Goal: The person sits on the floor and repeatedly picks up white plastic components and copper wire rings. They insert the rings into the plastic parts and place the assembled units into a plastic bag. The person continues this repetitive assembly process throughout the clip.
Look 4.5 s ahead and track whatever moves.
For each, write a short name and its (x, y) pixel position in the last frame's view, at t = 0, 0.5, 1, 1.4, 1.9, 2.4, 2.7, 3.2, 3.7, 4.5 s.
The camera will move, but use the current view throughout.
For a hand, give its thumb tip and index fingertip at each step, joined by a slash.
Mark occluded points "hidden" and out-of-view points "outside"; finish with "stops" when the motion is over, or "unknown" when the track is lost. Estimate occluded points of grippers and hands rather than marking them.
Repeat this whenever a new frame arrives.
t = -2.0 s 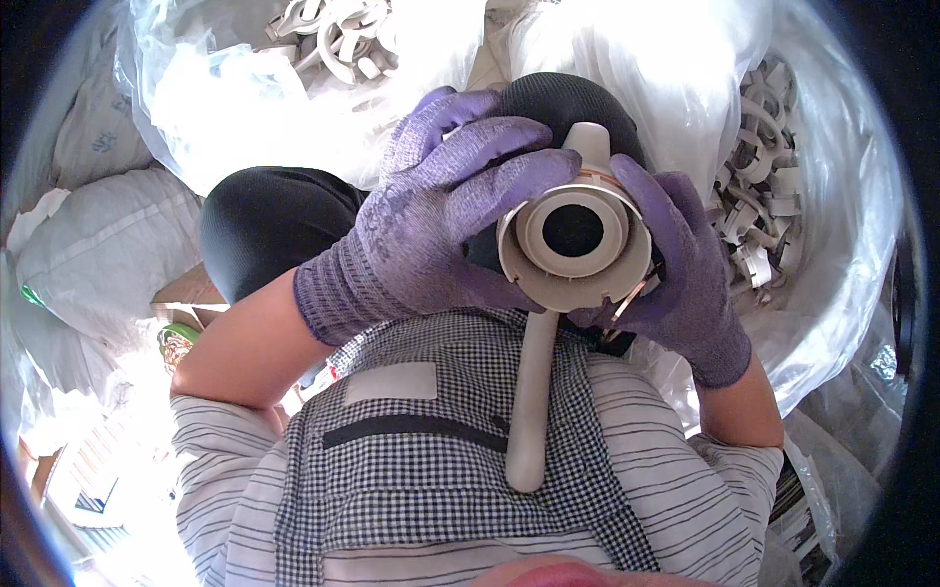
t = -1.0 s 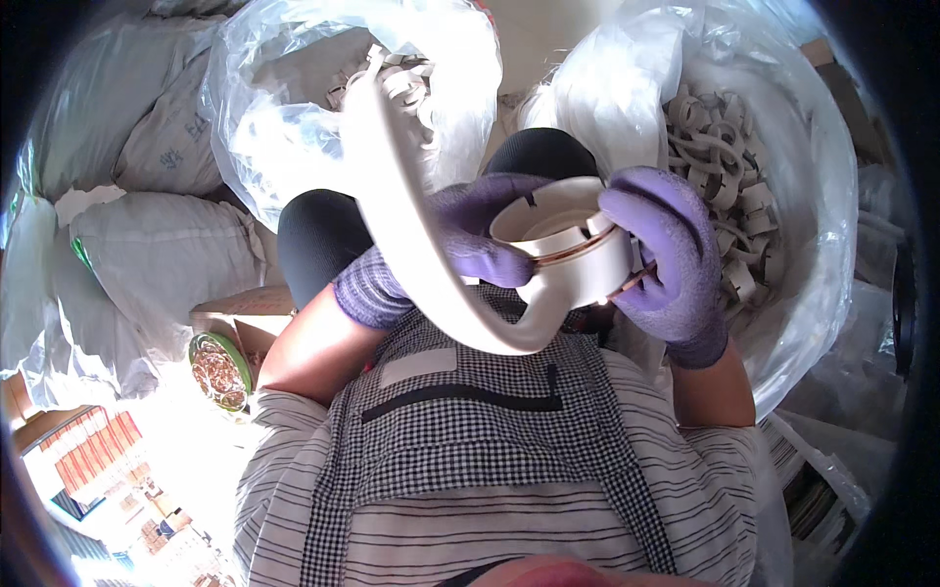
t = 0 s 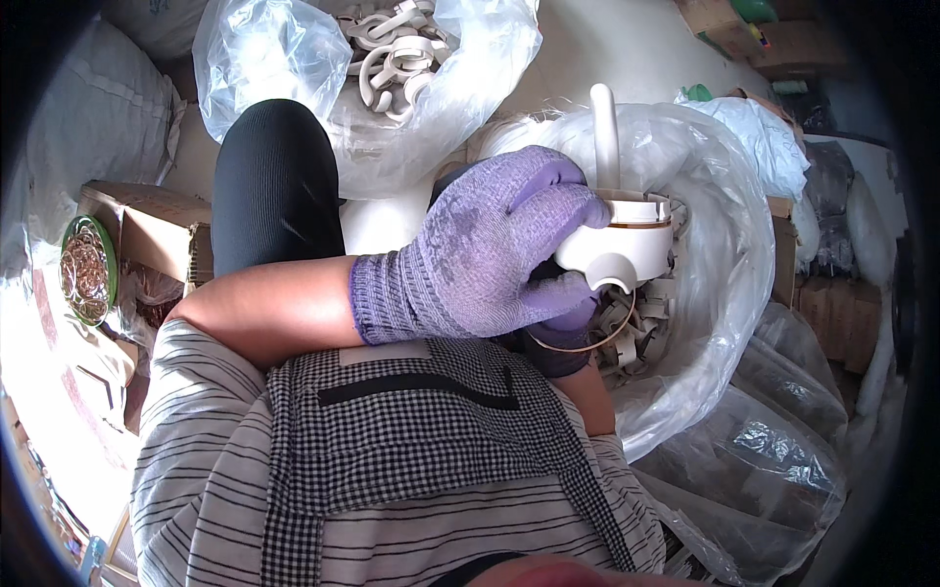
white plastic lid with curved handle: (617, 241) (599, 245) (541, 218) (520, 212) outside hidden hidden hidden hidden hidden
white plastic lid with curved handle: hidden hidden hidden hidden hidden (653, 337) (681, 288) (530, 242) (547, 256) (547, 257)
thin copper ring: (590, 314) (553, 292) (538, 288) (527, 258) (600, 287) (604, 351) (686, 318) (551, 292) (550, 259) (561, 255)
left hand: (581, 285)/(598, 213) (548, 255)/(575, 192) (508, 236)/(537, 170) (497, 229)/(503, 165) outside/(364, 2) (378, 43)/(396, 49) (459, 100)/(467, 63) (514, 284)/(552, 191) (524, 252)/(540, 239) (515, 234)/(527, 242)
right hand: (599, 239)/(559, 196) (571, 231)/(630, 216) (528, 237)/(577, 223) (522, 236)/(562, 204) (608, 296)/(611, 281) (622, 342)/(647, 335) (692, 303)/(697, 293) (566, 246)/(593, 213) (589, 236)/(597, 217) (598, 295)/(601, 265)

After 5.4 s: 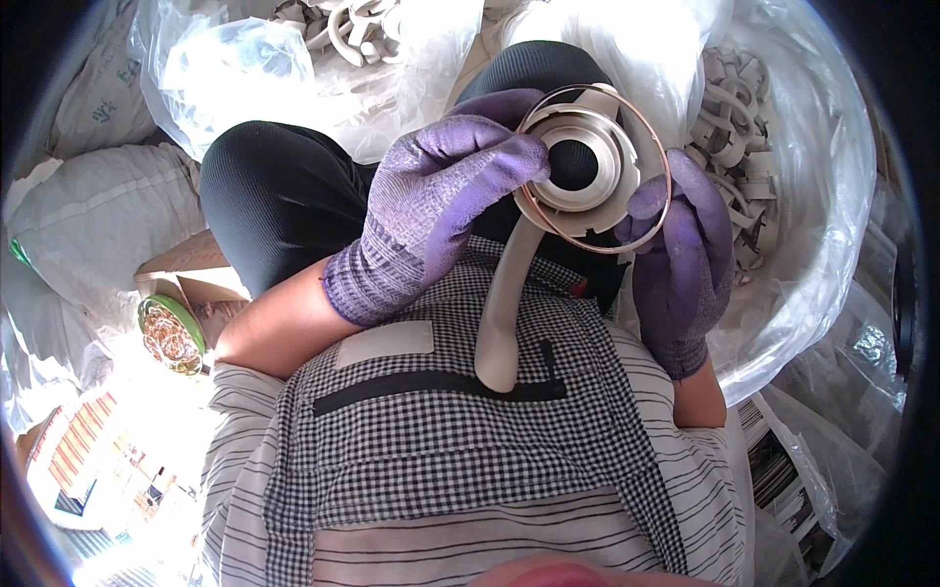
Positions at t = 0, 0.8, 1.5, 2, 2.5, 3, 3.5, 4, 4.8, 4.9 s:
white plastic lid with curved handle: (574, 179) (574, 183) (558, 183) (579, 160) (577, 165) (572, 173) (569, 175) (568, 175) (569, 183) (568, 183)
thin copper ring: (593, 169) (605, 184) (568, 228) (609, 188) (587, 177) (585, 167) (576, 177) (570, 172) (570, 182) (569, 181)
left hand: (510, 174)/(546, 164) (523, 173)/(546, 169) (548, 199)/(542, 103) (554, 185)/(552, 88) (569, 135)/(558, 107) (565, 125)/(558, 104) (560, 125)/(575, 90) (556, 123)/(574, 90) (538, 135)/(562, 104) (538, 135)/(564, 103)
right hand: (669, 210)/(665, 156) (677, 186)/(673, 147) (626, 194)/(626, 173) (645, 135)/(645, 123) (633, 143)/(647, 143) (595, 180)/(643, 115) (592, 211)/(640, 117) (576, 212)/(629, 117) (571, 263)/(602, 119) (571, 266)/(598, 127)

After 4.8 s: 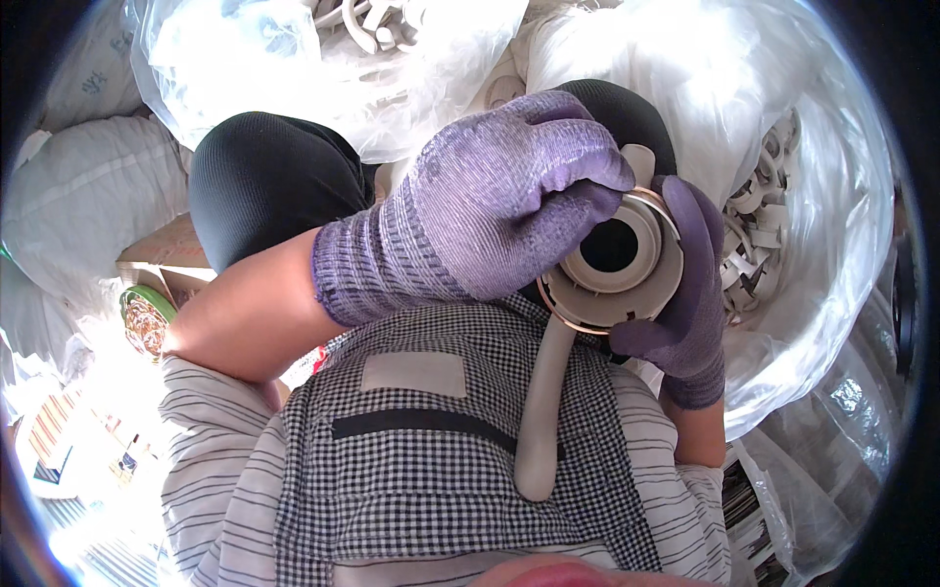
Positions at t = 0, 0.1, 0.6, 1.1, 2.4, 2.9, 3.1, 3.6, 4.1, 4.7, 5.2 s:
white plastic lid with curved handle: (607, 261) (606, 260) (602, 255) (609, 242) (656, 320) (777, 344) (770, 334) (743, 324) (728, 375) (561, 103) outside
thin copper ring: (608, 260) (608, 259) (604, 246) (612, 230) (677, 329) (793, 340) (788, 334) (777, 309) (751, 359) hidden hidden
left hand: (590, 210)/(623, 177) (591, 212)/(626, 177) (539, 295)/(641, 184) (560, 268)/(631, 172) (633, 365)/(653, 264) (683, 441)/(760, 406) (673, 432)/(745, 412) (659, 418)/(709, 416) (626, 420)/(676, 458) (492, 219)/(455, 144) (438, 228)/(441, 184)
right hand: (587, 330)/(653, 190) (586, 332)/(646, 196) (570, 313)/(649, 197) (582, 285)/(657, 183) (648, 285)/(708, 280) (648, 257)/(680, 189) (635, 253)/(656, 184) (682, 220)/(739, 185) (699, 244)/(799, 269) (571, 105)/(603, 54) outside

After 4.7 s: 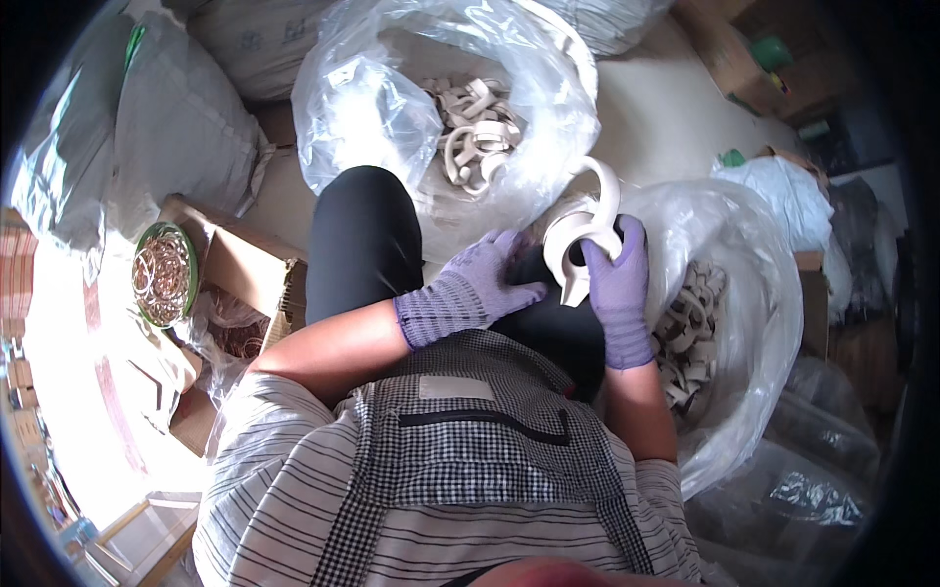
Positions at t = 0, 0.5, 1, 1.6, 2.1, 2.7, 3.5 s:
white plastic lid with curved handle: (582, 238) (480, 96) hidden hidden hidden hidden hidden
bunch of copper rings: (235, 332) (235, 332) (235, 332) (235, 332) (291, 339) (261, 339) (230, 362)
left hand: (534, 289)/(523, 245) (501, 287)/(501, 269) (474, 243)/(474, 213) (278, 341)/(272, 347) (312, 315)/(319, 318) (311, 315)/(311, 317) (249, 357)/(244, 346)
right hand: (587, 240)/(608, 216) (485, 114)/(498, 112) (496, 227)/(497, 211) (499, 240)/(490, 214) (509, 273)/(510, 251) (500, 267)/(500, 242) (491, 258)/(484, 230)

